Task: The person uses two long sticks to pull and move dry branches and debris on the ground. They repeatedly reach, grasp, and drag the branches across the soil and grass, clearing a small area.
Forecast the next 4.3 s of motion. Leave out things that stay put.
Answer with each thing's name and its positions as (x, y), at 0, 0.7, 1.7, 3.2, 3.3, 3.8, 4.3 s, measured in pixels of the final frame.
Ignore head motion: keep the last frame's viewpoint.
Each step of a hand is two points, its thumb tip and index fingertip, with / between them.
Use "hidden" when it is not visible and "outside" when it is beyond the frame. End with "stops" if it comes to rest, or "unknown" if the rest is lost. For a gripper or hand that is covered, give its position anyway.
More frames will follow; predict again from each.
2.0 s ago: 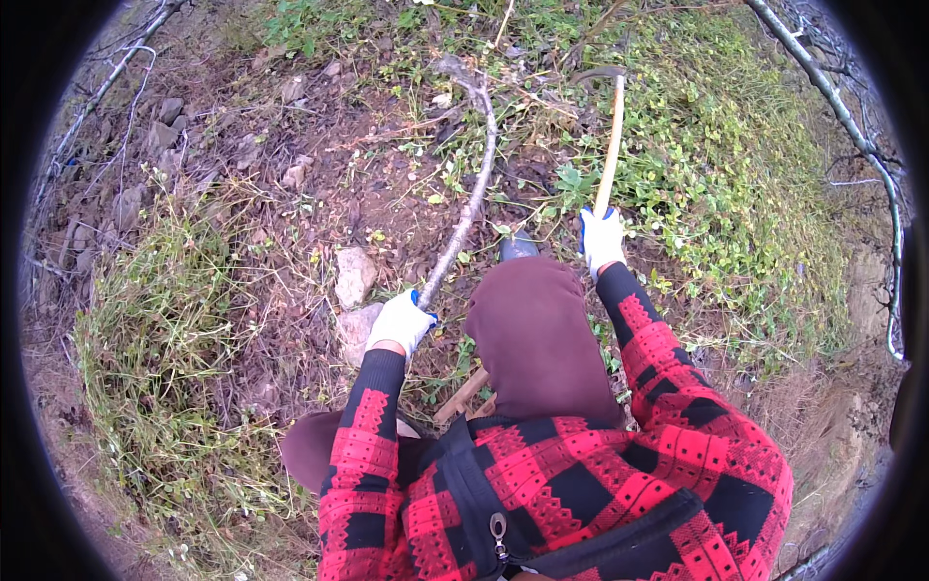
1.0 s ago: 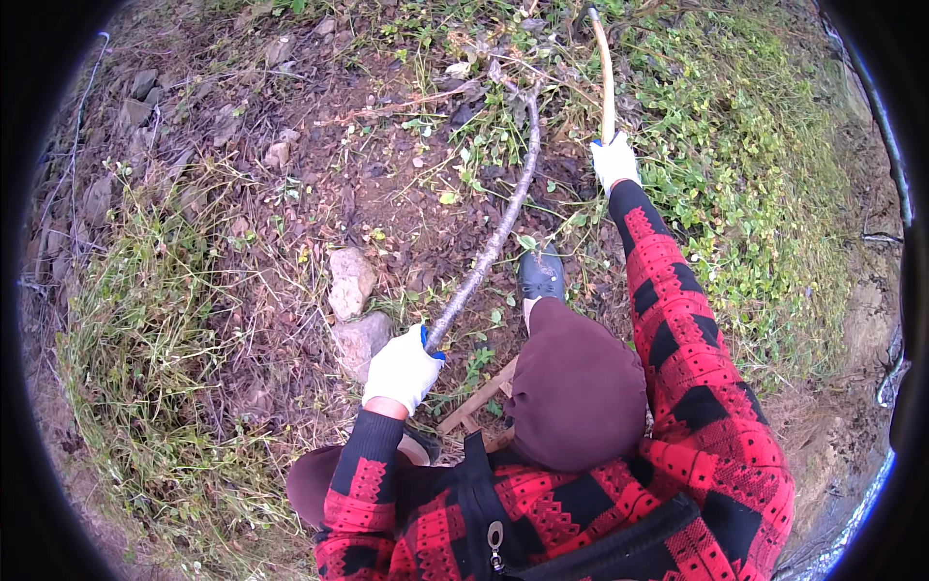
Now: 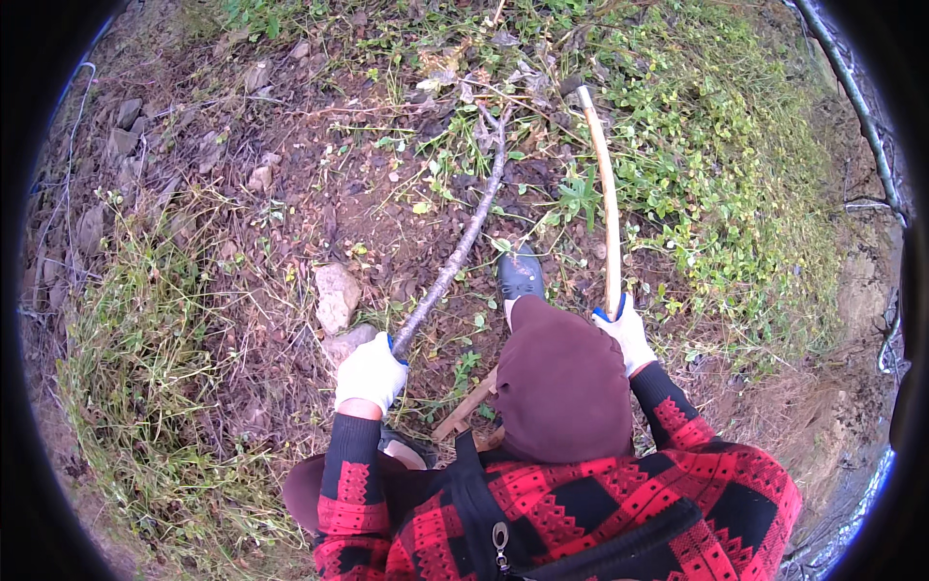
curved gray branch: (467, 241) (456, 228) (448, 232) (419, 328) (416, 328) (402, 365) (388, 427)
sickle with wooden handle: (610, 196) (522, 138) (543, 128) (574, 122) (538, 138) (524, 221) (566, 315)
bunch of cut weeds and twigs: (486, 99) (486, 99) (486, 99) (486, 99) (479, 102) (453, 137) (419, 251)
left hand: (401, 364)/(385, 354) (402, 371)/(383, 362) (398, 367)/(380, 359) (365, 469)/(345, 458) (364, 459)/(346, 450) (336, 449)/(333, 444) (331, 499)/(320, 485)
right hand: (597, 312)/(616, 301) (521, 218)/(538, 211) (522, 165)/(524, 178) (545, 166)/(552, 179) (518, 182)/(523, 196) (530, 292)/(549, 302) (597, 391)/(611, 386)

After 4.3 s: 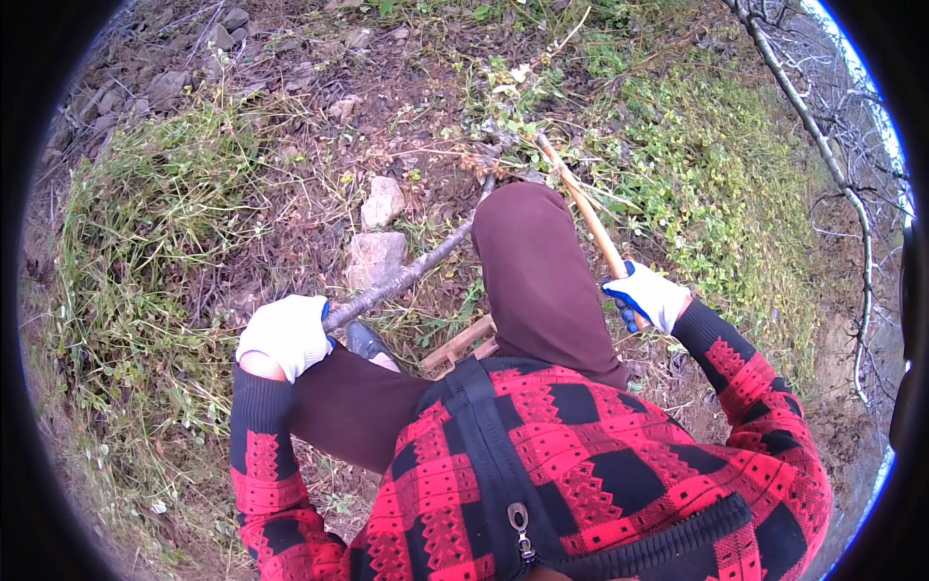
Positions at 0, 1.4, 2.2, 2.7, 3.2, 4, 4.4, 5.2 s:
curved gray branch: (421, 266) (426, 236) (421, 244) (425, 237) stops
sickle with wooden handle: (586, 212) (657, 240) (616, 141) (642, 256) (638, 205) (626, 190) (581, 186) (600, 152)
bunch of cut weeds and twigs: (511, 113) (540, 107) (540, 107) (540, 107) (540, 107) (540, 107) (534, 113) (518, 122)
left hand: (324, 334)/(317, 320) (315, 312)/(307, 305) (322, 327)/(313, 316) (318, 312)/(312, 301) (324, 317)/(318, 308) stops
right hand: (605, 286)/(615, 288) (644, 320)/(656, 314) (615, 192)/(623, 190) (633, 348)/(647, 342) (622, 263)/(633, 266) (609, 251)/(616, 259) (591, 275)/(602, 277) (573, 184)/(574, 194)

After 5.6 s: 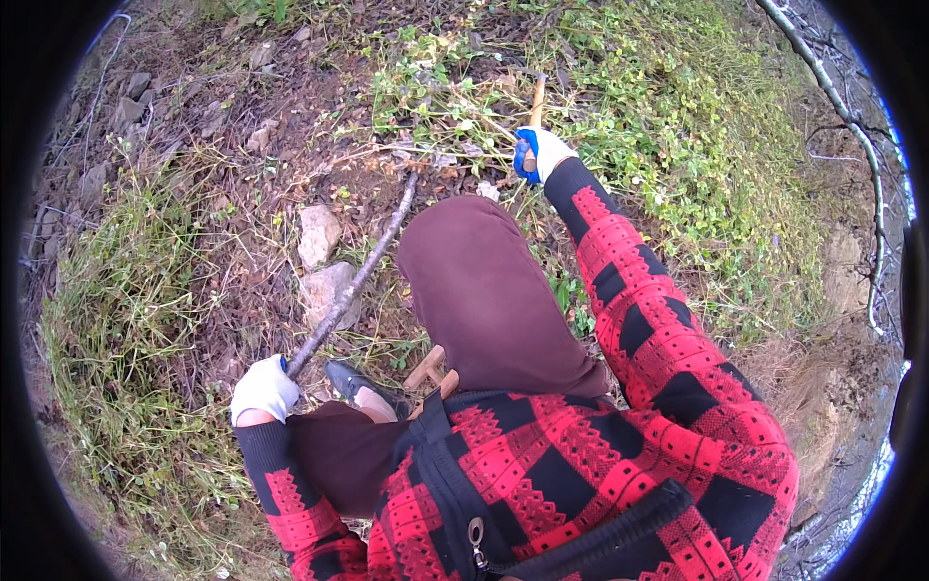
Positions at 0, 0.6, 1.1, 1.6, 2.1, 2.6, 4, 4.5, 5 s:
sickle with wooden handle: (536, 116) (511, 93) (567, 125) (582, 150) (583, 115) (585, 121) (553, 98) (570, 104) (556, 117)
right hand: (518, 133)/(525, 143) (508, 153)/(518, 158) (549, 179)/(559, 180) (566, 226)/(582, 225) (601, 179)/(614, 170) (586, 185)/(604, 180) (540, 119)/(547, 129) (548, 138)/(555, 145) (539, 156)/(547, 166)

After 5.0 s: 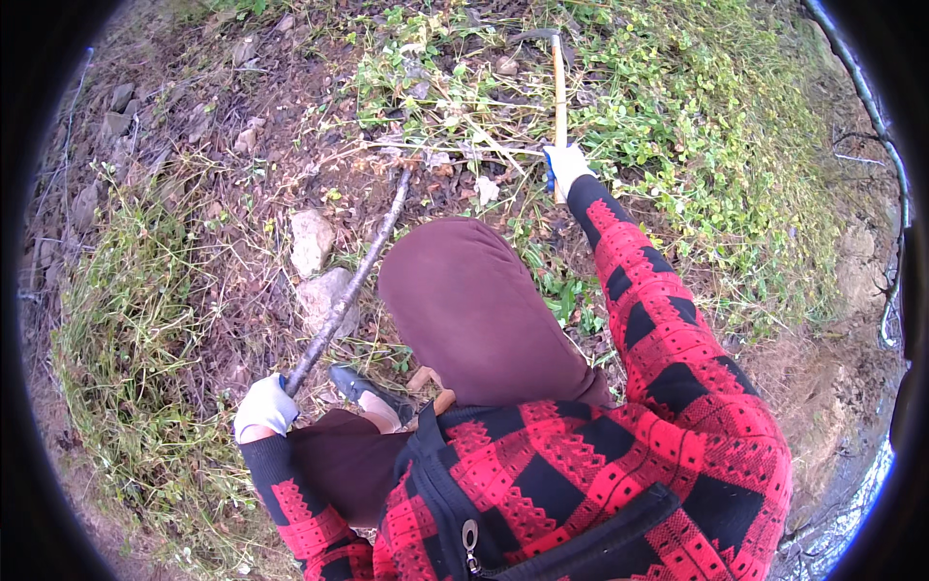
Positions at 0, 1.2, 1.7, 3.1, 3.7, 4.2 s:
curved gray branch: (360, 276) (358, 276) (359, 277) (340, 295) (91, 482) (116, 517)
sickle with wooden handle: (560, 102) (568, 123) (590, 118) (518, 217) hidden (145, 156)
bunch of cut weeds and twigs: (430, 90) (430, 90) (430, 90) (390, 90) (66, 339) (134, 275)
left hand: (285, 399)/(283, 391) (283, 398)/(283, 391) (292, 402)/(286, 392) (338, 382)/(324, 379) (139, 496)/(147, 508) (204, 544)/(202, 551)
right hand: (543, 145)/(552, 156) (550, 175)/(558, 183) (571, 178)/(583, 183) (532, 289)/(549, 289) unknown

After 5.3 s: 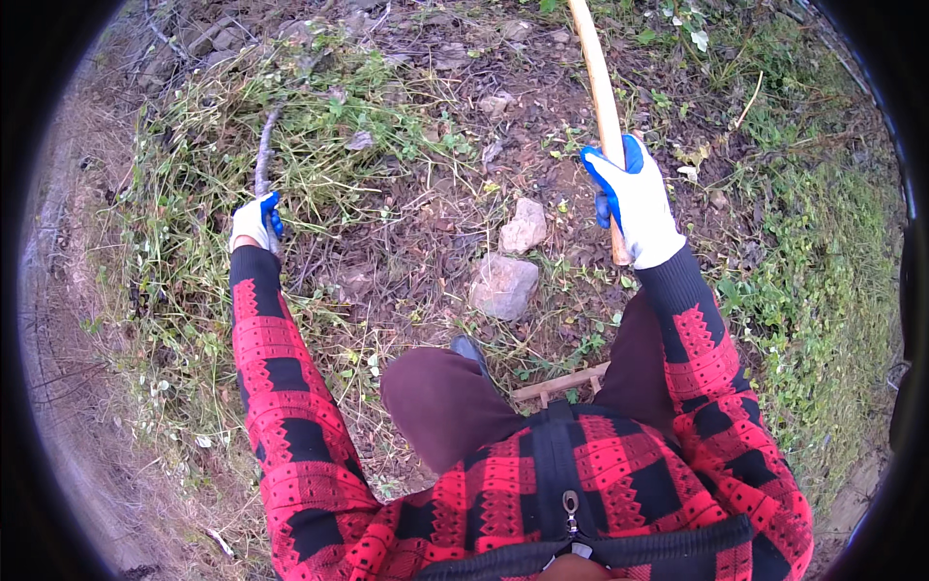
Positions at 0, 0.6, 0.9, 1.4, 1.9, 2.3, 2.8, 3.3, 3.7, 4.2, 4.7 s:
curved gray branch: (267, 134) (349, 135) (336, 125) (284, 117) (492, 147) (626, 211) (613, 212) (611, 217) (606, 209) (602, 179) (578, 184)
sickle with wooden handle: (602, 94) (622, 96) (638, 188) (733, 190) (767, 326) (761, 307) (735, 344) (758, 339) (818, 454) (768, 335) (786, 404)
left hand: (278, 192)/(274, 202) (312, 224)/(301, 214) (326, 252)/(307, 243) (291, 270)/(270, 263) (378, 269)/(365, 241) (519, 253)/(518, 222) (514, 255)/(515, 225) (518, 258)/(516, 236) (506, 250)/(509, 217) (496, 237)/(491, 208) (467, 244)/(461, 211)
right hand: (582, 155)/(606, 161) (610, 145)/(617, 155) (627, 147)/(635, 156) (727, 217)/(723, 225) (738, 350)/(740, 359) (739, 370)/(750, 370) (719, 350)/(721, 358) (749, 334)/(748, 354) (806, 475)/(808, 484) (757, 369)/(767, 369) (778, 425)/(786, 427)

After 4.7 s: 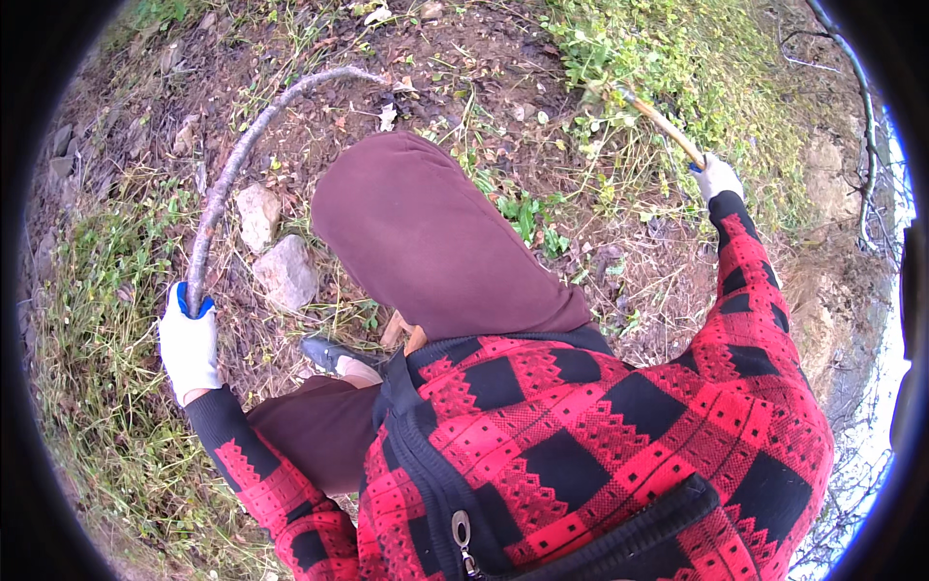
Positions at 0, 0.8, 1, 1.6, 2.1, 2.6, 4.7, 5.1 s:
curved gray branch: (244, 145) (243, 158) (247, 150) (247, 151) (246, 157) (222, 128) outside outside
sickle with wooden handle: (679, 139) (646, 118) (616, 132) (682, 173) (535, 129) (640, 69) (570, 11) outside
left hand: (204, 301)/(181, 281) (208, 311)/(187, 292) (207, 312)/(188, 291) (206, 314)/(188, 295) (220, 306)/(201, 294) (210, 259)/(190, 252) outside outside
right hand: (686, 167)/(698, 162) (658, 151)/(671, 144) (635, 168)/(647, 160) (691, 192)/(700, 187) (568, 158)/(578, 140) (631, 99)/(641, 107) (538, 52)/(549, 61) (496, 7)/(504, 17)

